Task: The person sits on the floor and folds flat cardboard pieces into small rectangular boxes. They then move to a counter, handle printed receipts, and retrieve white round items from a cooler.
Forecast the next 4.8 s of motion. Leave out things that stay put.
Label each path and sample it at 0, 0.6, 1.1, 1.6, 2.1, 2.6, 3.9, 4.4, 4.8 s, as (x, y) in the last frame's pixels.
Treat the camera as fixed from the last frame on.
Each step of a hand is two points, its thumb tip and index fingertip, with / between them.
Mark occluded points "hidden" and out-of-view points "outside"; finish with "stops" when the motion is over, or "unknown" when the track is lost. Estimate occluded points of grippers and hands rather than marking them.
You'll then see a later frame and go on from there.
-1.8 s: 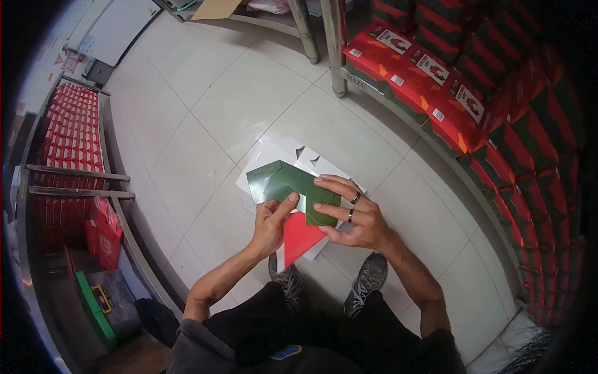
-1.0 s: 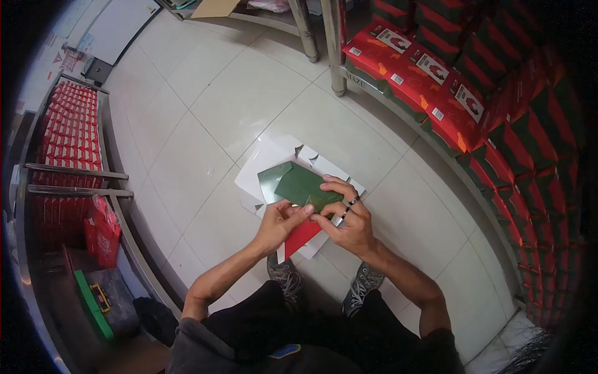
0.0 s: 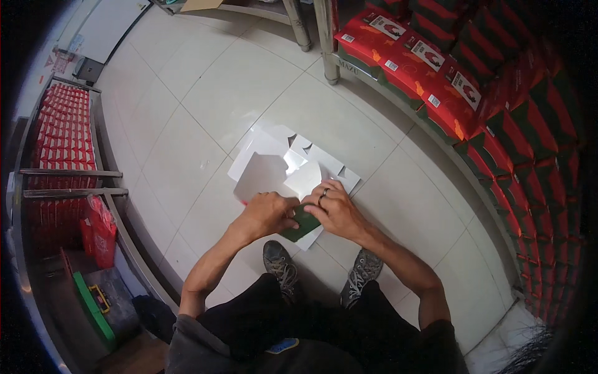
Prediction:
red and green cardboard food box: (282, 187) (303, 178) (307, 181) (307, 181) (305, 181) (328, 191) (312, 211) (311, 198) (311, 193)
left hand: (293, 223)/(292, 209) (313, 212)/(314, 193) (310, 212)/(309, 189) (307, 213)/(311, 194) (301, 217)/(302, 184) (299, 240)/(305, 203) (282, 193)/(283, 186) (278, 212)/(278, 183) (273, 199)/(277, 190)
right hand: (309, 209)/(308, 202) (334, 178)/(333, 174) (334, 180)/(336, 175) (330, 184)/(330, 176) (342, 175)/(339, 164) (364, 170)/(355, 167) (335, 189)/(338, 189) (346, 200)/(341, 179) (348, 182)/(343, 191)

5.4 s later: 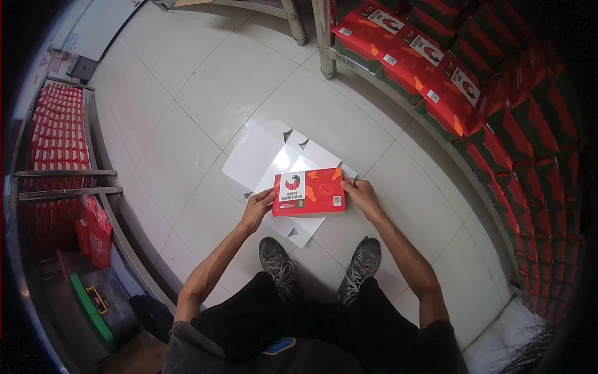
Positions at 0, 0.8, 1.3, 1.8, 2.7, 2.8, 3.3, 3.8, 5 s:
red and green cardboard food box: (308, 193) (308, 186) (299, 171) (455, 76) (465, 81) stops
red and green cardboard food box: (276, 159) (276, 159) (276, 159) (276, 159) (276, 159) (276, 159) (298, 179) (318, 176) (257, 200)
left hand: (273, 192)/(278, 190) (272, 186)/(269, 174) (245, 166)/(272, 172) (258, 175)/(268, 176) (262, 182)/(268, 181) (264, 184)/(270, 183) (269, 186)/(275, 184) (248, 171)/(274, 174) (255, 200)/(275, 216)
right hand: (342, 182)/(341, 182) (343, 185)/(346, 171) (347, 187)/(327, 180) (430, 112)/(438, 92) (380, 141)/(387, 123) (356, 164)/(360, 148) (350, 164)/(352, 159) (329, 174)/(322, 170) (285, 227)/(284, 212)

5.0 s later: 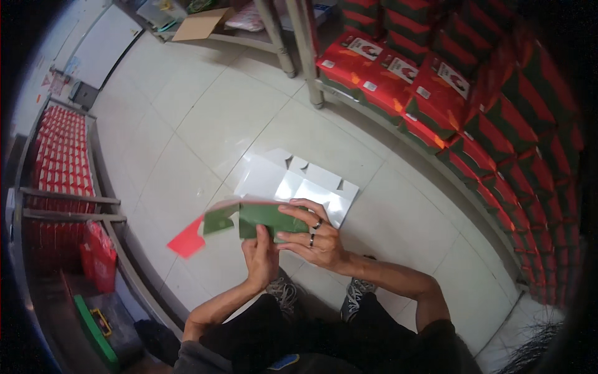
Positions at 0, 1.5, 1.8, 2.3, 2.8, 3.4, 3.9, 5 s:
red and green cardboard food box: (257, 223) (288, 223) (296, 213) (300, 205) (300, 205) (324, 215) (295, 228) (285, 227)
left hand: (255, 224)/(274, 238) (285, 254)/(284, 233) (300, 244)/(294, 217) (293, 237)/(300, 221) (289, 240)/(298, 220) (299, 267)/(319, 255) (278, 206)/(289, 213) (270, 217)/(285, 221)
right hand: (284, 247)/(282, 233) (301, 235)/(300, 229) (310, 215)/(311, 209) (315, 216)/(314, 208) (336, 211)/(334, 201) (362, 188)/(347, 190) (316, 249)/(310, 227) (310, 249)/(299, 231)

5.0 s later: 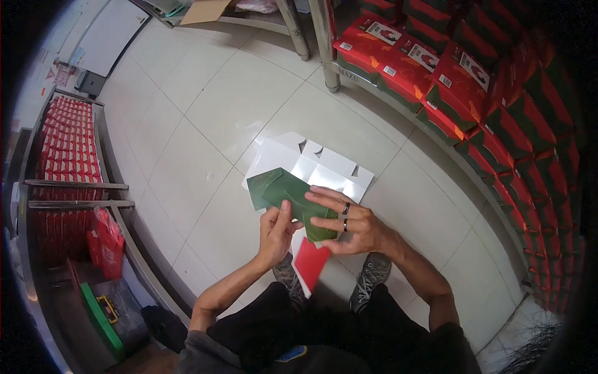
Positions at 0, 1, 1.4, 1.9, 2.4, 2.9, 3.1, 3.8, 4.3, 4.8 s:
red and green cardboard food box: (299, 215) (289, 186) (289, 186) (309, 182) (303, 184) (310, 200) (308, 198) (316, 224) (303, 206) (319, 185)
left hand: (284, 204)/(299, 209) (305, 220)/(308, 210) (310, 215)/(309, 192) (326, 214)/(323, 190) (315, 223)/(311, 197) (294, 189)/(291, 172) (299, 194)/(297, 172) (293, 195)/(294, 187) (267, 173)/(275, 174) (274, 196)/(288, 178)
right hand: (324, 239)/(314, 220) (330, 195)/(331, 189) (323, 202)/(320, 192) (345, 181)/(348, 172) (324, 194)/(322, 185) (305, 231)/(298, 220) (305, 230)/(294, 219) (313, 216)/(311, 209) (341, 183)/(332, 177) (359, 181)/(357, 161)

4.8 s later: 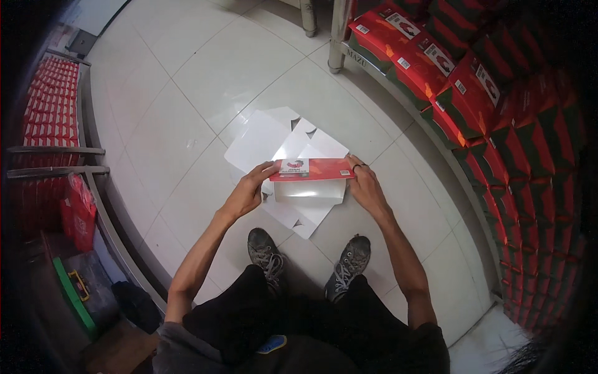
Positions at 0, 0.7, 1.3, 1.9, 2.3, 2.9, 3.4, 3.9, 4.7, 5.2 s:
red and green cardboard food box: (310, 178) (310, 172) (310, 177) (309, 183) (326, 125) (407, 30) hidden hidden hidden hidden
left hand: (258, 185)/(275, 166) (266, 175)/(272, 171) (271, 173)/(274, 176) (275, 185)/(274, 176) (242, 144)/(244, 120) (169, 216)/(172, 188) (198, 266)/(186, 253) (122, 349)/(135, 338) unknown
right hand: (351, 175)/(350, 155) (354, 163)/(345, 169) (345, 167)/(339, 176) (336, 181)/(341, 173) (354, 162)/(355, 146) (363, 196)/(357, 172) (371, 66)/(370, 52) (170, 51)/(192, 43) (107, 14)/(116, 15) (89, 31)/(93, 32)

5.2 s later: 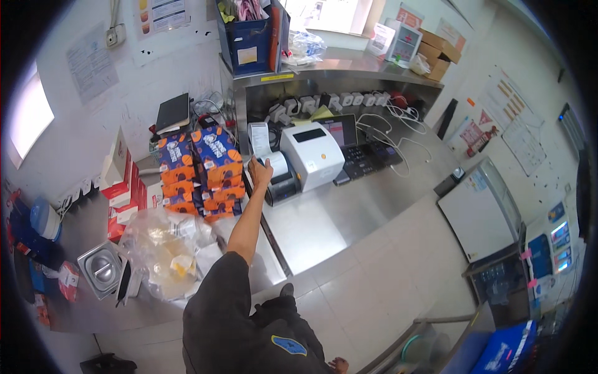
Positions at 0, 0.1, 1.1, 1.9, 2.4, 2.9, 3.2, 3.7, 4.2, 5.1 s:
long printed receipt strip: (264, 153) (252, 150) (317, 207) (314, 221) (329, 217) (321, 214) (324, 221) (314, 242) (318, 243) (312, 239)
left hand: (260, 158)/(245, 154) (254, 156)/(239, 156) (285, 221)/(291, 217) (291, 225)/(299, 210) (290, 264)/(287, 250) (318, 225)/(310, 206) (314, 227)/(310, 224) (325, 231)/(317, 228) (326, 230)/(321, 229) (314, 223)/(310, 223)
right hand: (329, 355)/(328, 354) (321, 350)/(321, 350) (320, 226)/(314, 216) (328, 202)/(321, 196) (364, 179)/(360, 176) (339, 194)/(333, 192) (357, 198)/(354, 194) (327, 227)/(324, 224) stops

